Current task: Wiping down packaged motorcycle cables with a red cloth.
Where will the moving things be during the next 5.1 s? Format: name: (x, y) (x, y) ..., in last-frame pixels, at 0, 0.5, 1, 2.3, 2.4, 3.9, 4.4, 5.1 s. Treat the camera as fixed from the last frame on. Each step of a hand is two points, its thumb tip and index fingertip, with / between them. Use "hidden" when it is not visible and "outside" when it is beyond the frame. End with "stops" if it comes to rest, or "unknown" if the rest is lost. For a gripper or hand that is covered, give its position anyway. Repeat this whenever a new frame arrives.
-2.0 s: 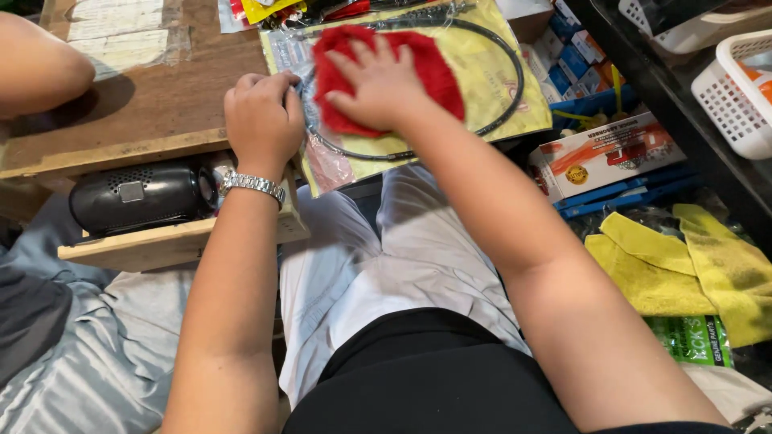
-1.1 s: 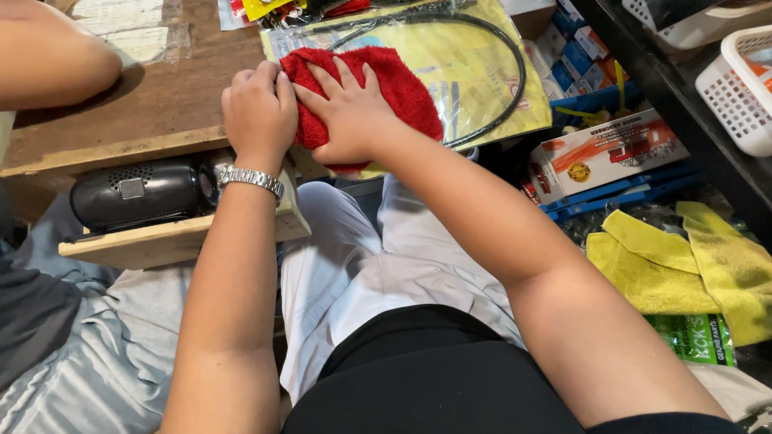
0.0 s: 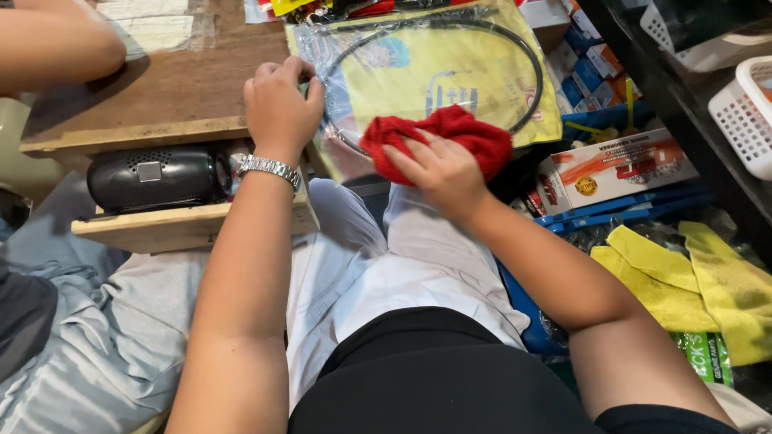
red cloth: (437, 142) (508, 121) (510, 109) (520, 122) (520, 124) (494, 70) (493, 77) (400, 79)
yellow packaged motorcycle cable: (425, 84) (420, 89) (417, 92) (418, 93) (420, 93) (411, 98) (408, 98) (427, 94)
right hand: (405, 168)/(389, 143) (486, 136)/(475, 116) (514, 136)/(501, 91) (521, 141)/(530, 134) (522, 143)/(531, 137) (446, 79)/(473, 42) (468, 64)/(461, 52) (347, 81)/(346, 46)

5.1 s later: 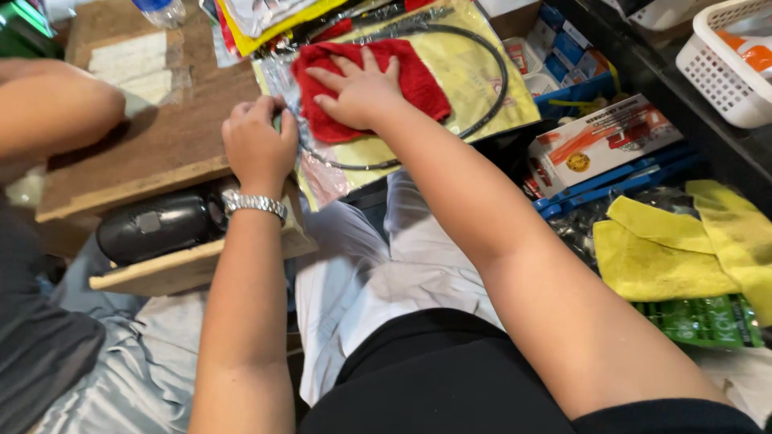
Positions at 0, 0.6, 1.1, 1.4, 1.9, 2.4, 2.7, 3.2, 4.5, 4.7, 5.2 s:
red cloth: (369, 87) (449, 48) (467, 52) (479, 59) (403, 76) (373, 71) (448, 48) (392, 81) (465, 49) (465, 63) (397, 110)
right hand: (317, 99)/(313, 66) (396, 42)/(406, 13) (434, 36)/(445, 10) (440, 33)/(460, 19) (353, 83)/(350, 59) (325, 81)/(324, 52) (400, 41)/(408, 11) (341, 92)/(345, 66) (429, 42)/(442, 13) (415, 64)/(427, 33) (344, 123)/(341, 90)

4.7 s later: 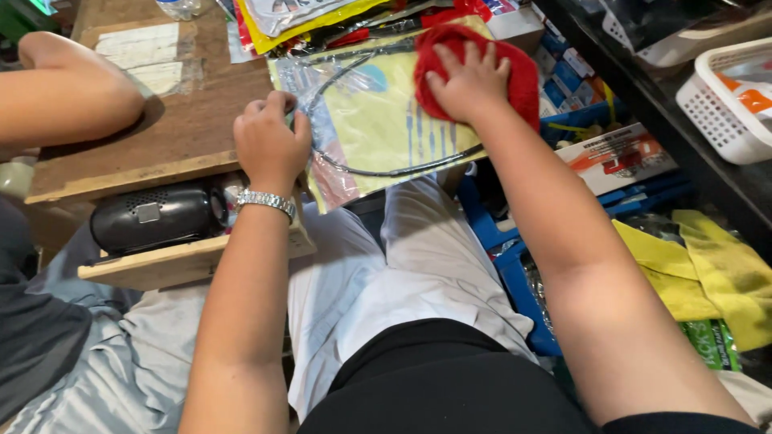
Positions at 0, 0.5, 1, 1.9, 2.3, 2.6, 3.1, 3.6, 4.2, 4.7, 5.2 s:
red cloth: (478, 77) (411, 116) (412, 157) (494, 115) (578, 150) (486, 182) (446, 199) (586, 92) (416, 78) (462, 33) (358, 96)
yellow packaged motorcycle cable: (401, 111) (406, 110) (407, 106) (399, 61) (542, 60) (453, 102) (412, 101) (401, 101) stops
left hand: (298, 114)/(289, 104) (297, 113)/(290, 102) (305, 111)/(295, 101) (272, 103)/(245, 70) (278, 106)/(261, 79) (277, 104)/(275, 86) (296, 112)/(293, 108) (292, 107)/(290, 111) (301, 102)/(296, 98) (302, 104)/(295, 100) (288, 108)/(283, 102)
right hand: (430, 73)/(443, 44) (358, 124)/(356, 91) (373, 205)/(354, 163) (480, 140)/(485, 109) (625, 95)/(609, 84) (503, 128)/(484, 130) (453, 143)/(430, 144) (561, 120)/(558, 102) (380, 96)/(387, 62) (437, 31)/(476, 37) (325, 125)/(317, 89)

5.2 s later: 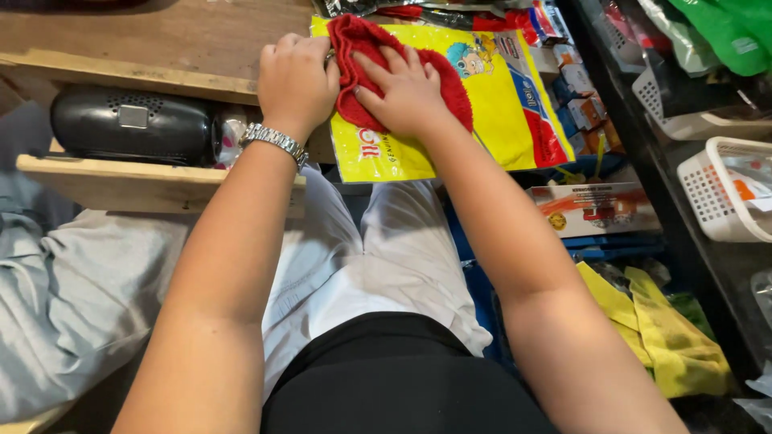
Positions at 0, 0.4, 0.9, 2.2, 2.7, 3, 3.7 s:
red cloth: (398, 77) (431, 44) (493, 49) (469, 88) (394, 83) (393, 78) (390, 77)
yellow packaged motorcycle cable: (440, 99) (441, 99) (443, 100) (440, 108) (444, 109) (446, 109) (449, 114)
right hand: (357, 92)/(359, 54) (390, 44)/(412, 12) (459, 42)/(488, 22) (414, 98)/(422, 59) (349, 86)/(353, 54) (346, 77)/(349, 49) (347, 78)/(341, 57)

